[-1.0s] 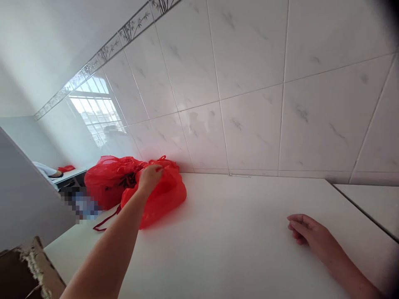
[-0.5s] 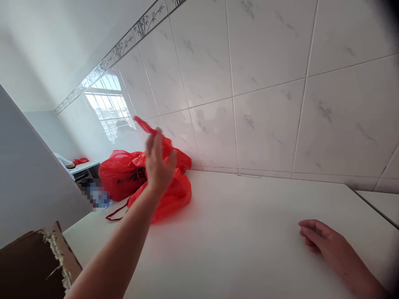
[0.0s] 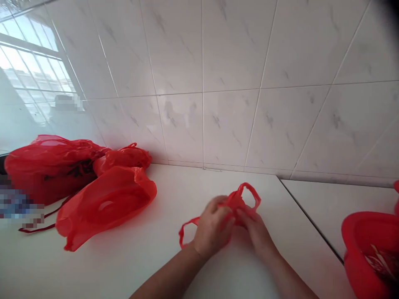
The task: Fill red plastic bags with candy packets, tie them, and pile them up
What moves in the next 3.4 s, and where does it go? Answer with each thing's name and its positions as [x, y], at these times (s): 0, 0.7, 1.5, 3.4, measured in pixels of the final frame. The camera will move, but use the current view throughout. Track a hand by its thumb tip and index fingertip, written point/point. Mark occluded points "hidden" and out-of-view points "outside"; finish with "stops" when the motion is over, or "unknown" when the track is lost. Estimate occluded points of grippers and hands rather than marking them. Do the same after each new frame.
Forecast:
small red plastic bag: [232, 209] [226, 214] [229, 225] [238, 230]
left hand: [244, 234]/[248, 218] [190, 193]/[189, 199] [217, 215]/[222, 210] [211, 227]/[217, 229]

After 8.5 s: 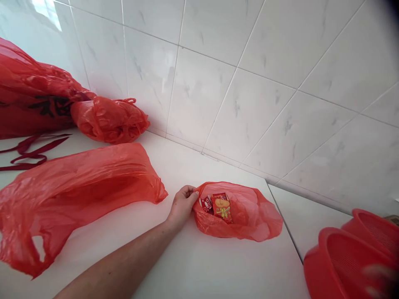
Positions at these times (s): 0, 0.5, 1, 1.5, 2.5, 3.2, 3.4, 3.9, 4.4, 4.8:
small red plastic bag: [237, 213] [237, 212] [236, 212] [231, 212] [240, 201] [244, 202] [240, 207] [238, 215] [252, 216] [267, 245]
left hand: [199, 192]/[198, 195] [200, 193]/[198, 195] [201, 193]/[199, 194] [198, 193]/[197, 192] [210, 163]/[202, 158] [209, 182]/[212, 180] [195, 196]/[198, 196] [192, 203]/[195, 206] [243, 147]/[242, 148] [279, 185]/[290, 184]

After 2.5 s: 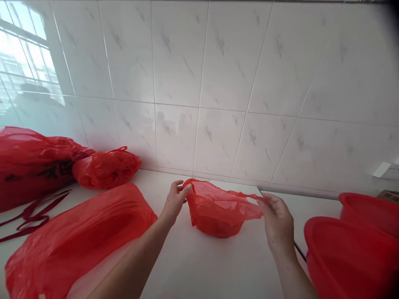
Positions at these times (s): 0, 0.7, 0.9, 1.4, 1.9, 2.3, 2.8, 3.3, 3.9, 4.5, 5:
small red plastic bag: [219, 211] [222, 211] [220, 216] [218, 224] [218, 219] [229, 238] [225, 239] [218, 237] [219, 239] [214, 231] [214, 229]
left hand: [190, 185]/[186, 182] [195, 202]/[196, 199] [186, 219]/[188, 217] [184, 226]/[186, 228] [206, 167]/[205, 168] [236, 189]/[243, 186] [220, 202]/[220, 207] [210, 195]/[208, 204] [212, 210]/[208, 213] [197, 232]/[190, 204] unknown
right hand: [261, 200]/[262, 195] [250, 189]/[249, 187] [254, 187]/[253, 194] [259, 187]/[261, 197] [273, 184]/[264, 188] [227, 199]/[225, 202] [234, 190]/[219, 194] [221, 206]/[217, 195] [223, 204]/[217, 198] [232, 219]/[229, 197] unknown

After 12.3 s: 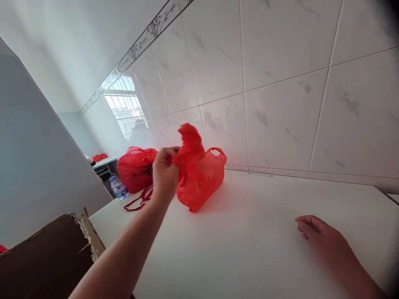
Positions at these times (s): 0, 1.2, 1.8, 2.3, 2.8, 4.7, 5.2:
large red plastic bag: [203, 183] [201, 197] stops
small red plastic bag: [189, 149] [270, 210] [289, 225] [305, 228] [299, 239] [285, 229] [286, 228]
left hand: [184, 161]/[178, 159] [251, 208]/[248, 205] [264, 211]/[265, 219] [262, 212]/[258, 204] [267, 237]/[268, 233] [256, 219]/[252, 218] [257, 219]/[253, 216]
right hand: [296, 221]/[297, 225] [282, 228]/[275, 211] [302, 217]/[303, 223] [317, 240]/[322, 243] unknown

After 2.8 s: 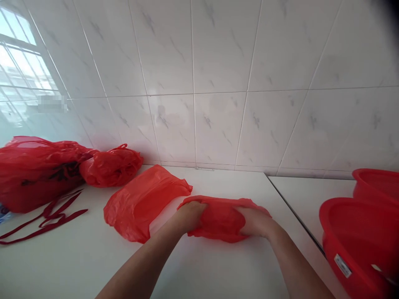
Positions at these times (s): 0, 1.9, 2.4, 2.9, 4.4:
small red plastic bag: [223, 218] [216, 213] [217, 212] [216, 215] [219, 217]
red and white candy packet: hidden hidden hidden [374, 227] [217, 215]
left hand: [203, 224]/[204, 220] [196, 211]/[194, 211] [196, 210]/[195, 208] [194, 210]/[194, 212] [194, 212]/[194, 214]

